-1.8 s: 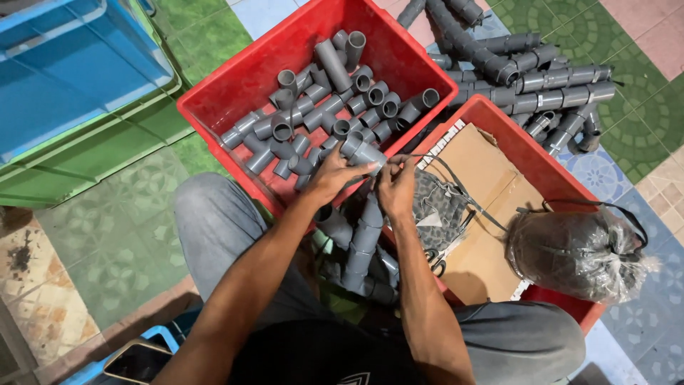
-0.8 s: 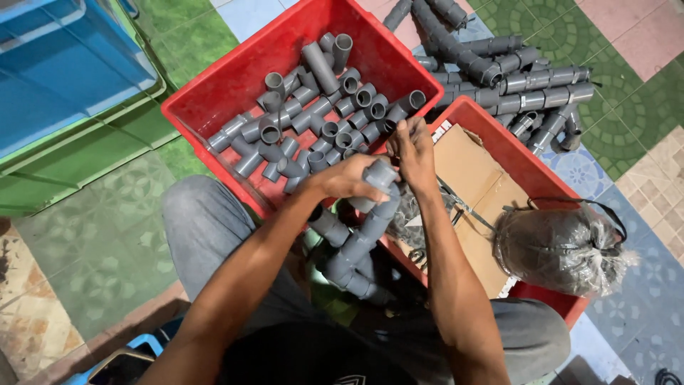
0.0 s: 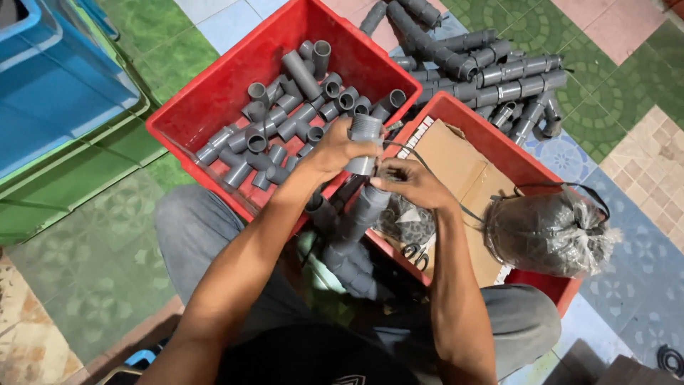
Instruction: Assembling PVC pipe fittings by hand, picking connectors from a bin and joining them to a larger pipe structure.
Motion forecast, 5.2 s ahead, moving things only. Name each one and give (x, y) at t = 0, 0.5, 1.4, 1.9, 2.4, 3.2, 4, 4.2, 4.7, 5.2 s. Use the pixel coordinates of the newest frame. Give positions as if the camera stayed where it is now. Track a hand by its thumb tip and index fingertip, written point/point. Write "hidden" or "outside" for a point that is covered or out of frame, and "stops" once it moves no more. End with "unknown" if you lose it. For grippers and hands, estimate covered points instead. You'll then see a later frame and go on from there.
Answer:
grey threaded PVC adapter: (364, 144) (353, 140) (358, 161) (357, 167) (389, 171) (427, 188) (509, 177) (483, 168) (484, 155) (472, 182)
chain of strung grey PVC fittings: (347, 237) (346, 231) (341, 237) (339, 239) (342, 241) (356, 250) (441, 305) (433, 286) (409, 267) (415, 266)
dark plastic twine: (406, 149) (406, 149) (404, 148) (403, 145) (406, 163) (386, 150) (552, 98) (642, 74) (649, 101) (536, 161)
left hand: (390, 155)/(383, 140) (363, 111)/(361, 120) (359, 162)/(357, 122) (357, 134)/(373, 136) (411, 146)/(427, 151) (345, 178)/(342, 181) (611, 14)/(576, 67) (595, 56)/(564, 72) (614, 98)/(600, 99) (499, 149)/(522, 148)
right hand: (371, 183)/(373, 180) (373, 166)/(367, 163) (365, 186)/(368, 158) (368, 182)/(367, 168) (391, 178)/(388, 155) (450, 158)/(440, 157) (525, 122)/(514, 150) (525, 117)/(512, 135) (521, 128)/(509, 141) (554, 150)/(526, 163)

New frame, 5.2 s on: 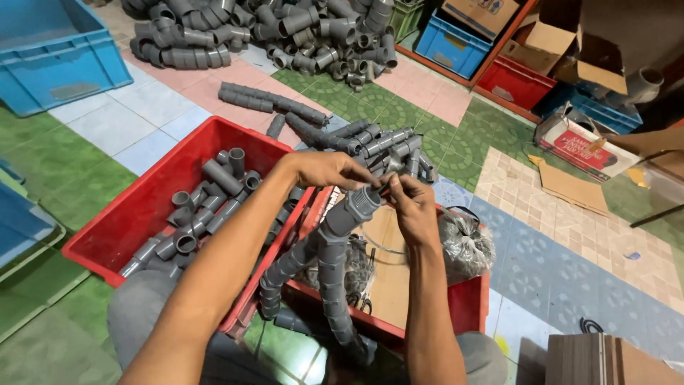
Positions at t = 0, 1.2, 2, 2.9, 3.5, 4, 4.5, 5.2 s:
grey threaded PVC adapter: (355, 209) (345, 208) (330, 220) (340, 219) (338, 235) (312, 240) (311, 260) (313, 250)
chain of strung grey PVC fittings: (331, 280) (318, 281) (310, 288) (316, 284) (322, 292) (310, 297) (315, 297) (312, 306)
dark plastic twine: (387, 184) (358, 176) (355, 187) (361, 199) (360, 212) (358, 228) (354, 222) (355, 224)
left hand: (365, 183)/(381, 180) (344, 180)/(345, 168) (348, 185)/(342, 175) (359, 203)/(330, 202) (348, 217)/(323, 226) (334, 203)/(324, 224) (337, 229)/(310, 244) (343, 225)/(322, 248)
right hand: (389, 173)/(378, 185) (357, 175)/(369, 161) (344, 196)/(341, 188) (352, 199)/(354, 185) (362, 213)/(361, 213) (390, 219)/(389, 248) (384, 211)/(382, 241) (383, 216)/(382, 230)

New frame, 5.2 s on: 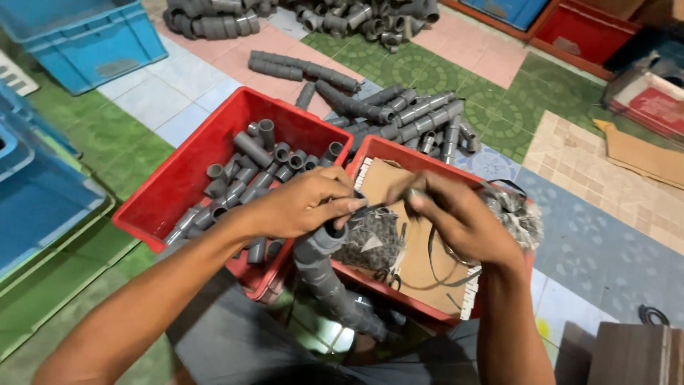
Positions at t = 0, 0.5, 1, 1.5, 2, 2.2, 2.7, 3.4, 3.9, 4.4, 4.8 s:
grey threaded PVC adapter: (330, 232) (330, 224) (324, 223) (325, 227) (328, 226) (320, 226) (320, 225) (323, 224) (323, 226) (321, 220) (321, 230)
chain of strung grey PVC fittings: (329, 291) (329, 284) (326, 289) (322, 296) (322, 297) (316, 293) stops
dark plastic twine: (376, 205) (363, 182) (365, 176) (356, 178) (357, 187) (350, 194) (346, 188) (347, 191) (344, 191) (340, 186) (347, 192)
left hand: (363, 207)/(341, 230) (359, 177)/(351, 208) (348, 179)/(334, 197) (358, 179)/(341, 182) (363, 181)/(354, 185) (346, 208)/(349, 205) (339, 194)/(344, 200) (337, 187)/(338, 202) (337, 191)/(338, 204) (327, 177)/(332, 194) (339, 185)/(350, 189)
right hand: (408, 197)/(407, 212) (357, 202)/(371, 184) (352, 186)/(352, 184) (343, 195)/(342, 203) (345, 198)/(340, 195) (345, 198)/(340, 203) (350, 186)/(344, 191) (354, 198)/(358, 185) (333, 196)/(340, 198) (345, 192)/(350, 197) (340, 199)/(342, 201)

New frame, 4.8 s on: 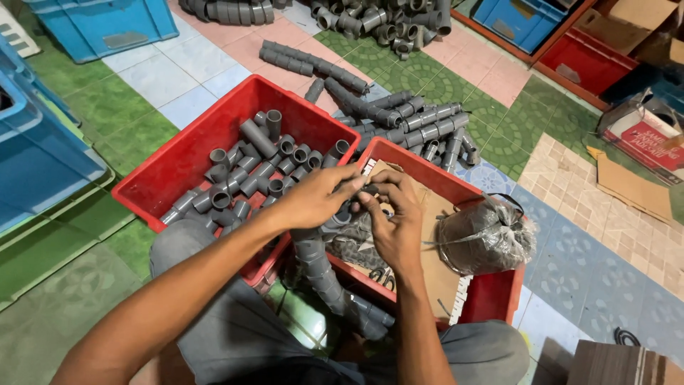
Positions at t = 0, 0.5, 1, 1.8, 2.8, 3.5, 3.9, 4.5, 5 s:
grey threaded PVC adapter: (336, 219) (334, 214) (333, 209) (328, 210) (327, 198) (325, 212) (319, 208) stops
chain of strung grey PVC fittings: (324, 280) (322, 279) (324, 276) (321, 274) (318, 261) (319, 270) stops
dark plastic twine: (366, 185) (356, 188) (354, 179) (349, 180) (354, 178) (357, 187) (348, 180) (346, 187) (345, 185)
left hand: (359, 177)/(367, 182) (348, 190)/(337, 182) (348, 160)/(332, 156) (356, 202)/(345, 172) (359, 160)/(359, 176) (359, 180)/(355, 194) (345, 189)/(344, 181) (336, 196)/(340, 186) (339, 186)/(343, 186)
right hand: (359, 191)/(360, 194) (361, 188)/(360, 191) (361, 190)/(364, 195) (360, 183)/(356, 183) (350, 191)/(350, 190) (355, 184)/(356, 185) (352, 182)/(350, 182) (351, 178)/(347, 178) (345, 179)/(357, 174)

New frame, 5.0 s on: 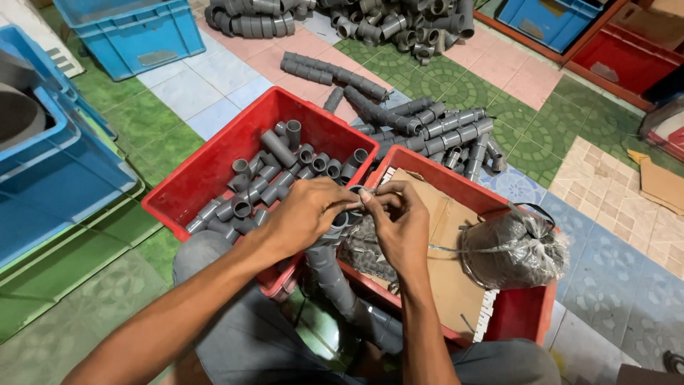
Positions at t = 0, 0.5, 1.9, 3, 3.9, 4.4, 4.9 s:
grey threaded PVC adapter: (333, 227) (337, 227) (337, 227) (321, 230) (338, 207) (350, 200) (324, 189)
chain of strung grey PVC fittings: (336, 287) (335, 284) (337, 285) (332, 288) (337, 277) (344, 266) (329, 254)
dark plastic twine: (361, 200) (366, 202) (369, 199) (337, 209) (343, 190) (399, 160) (387, 182)
left hand: (355, 201)/(359, 201) (357, 201)/(361, 200) (354, 199)/(361, 192) (354, 167)/(328, 185) (349, 133)/(326, 145) (386, 167)/(378, 167) (427, 228)/(422, 231)
right hand: (361, 194)/(374, 189) (358, 210)/(356, 196) (362, 204)/(359, 195) (376, 203)/(364, 213) (382, 187)/(370, 193) (420, 184)/(414, 181) (423, 246)/(422, 244)

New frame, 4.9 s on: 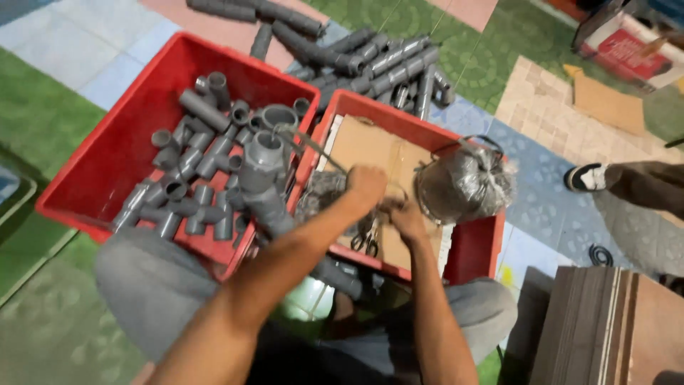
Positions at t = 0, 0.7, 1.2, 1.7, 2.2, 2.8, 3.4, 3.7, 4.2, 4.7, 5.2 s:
grey threaded PVC adapter: (264, 153) (264, 153) (264, 153) (264, 153) (264, 153) hidden hidden hidden (238, 169) (236, 171) (232, 173)
chain of strung grey PVC fittings: (276, 219) (276, 219) (276, 219) (276, 219) (276, 219) (272, 244) (262, 246) (260, 247) (259, 252) (260, 260) (256, 262)
dark plastic twine: (318, 150) (296, 184) (291, 152) (243, 156) (243, 156) (281, 154) (294, 117) (281, 112) (293, 114) (299, 61) (289, 73)
black-handled scissors: (366, 241) (373, 245) (370, 226) (349, 234) (328, 243) (296, 194) (266, 170) (266, 167) (265, 184) (272, 192) (254, 180)
left hand: (380, 180)/(375, 184) (366, 235)/(363, 240) (380, 188)/(370, 193) (378, 184)/(362, 151) (365, 149)/(355, 147) (295, 150)/(279, 127) (298, 115)/(288, 112) (296, 107)/(284, 121) (283, 106)/(274, 119) (257, 87)/(247, 94) (259, 84)/(249, 96)
right hand: (377, 202)/(376, 199) (369, 242)/(375, 240) (365, 224)/(365, 211) (331, 202)/(334, 193) (322, 231)/(333, 232) (299, 180)/(306, 185) (278, 160)/(288, 146) (306, 144)/(287, 139) (286, 179)/(284, 161) (296, 205)/(295, 161) (278, 185)/(276, 141)

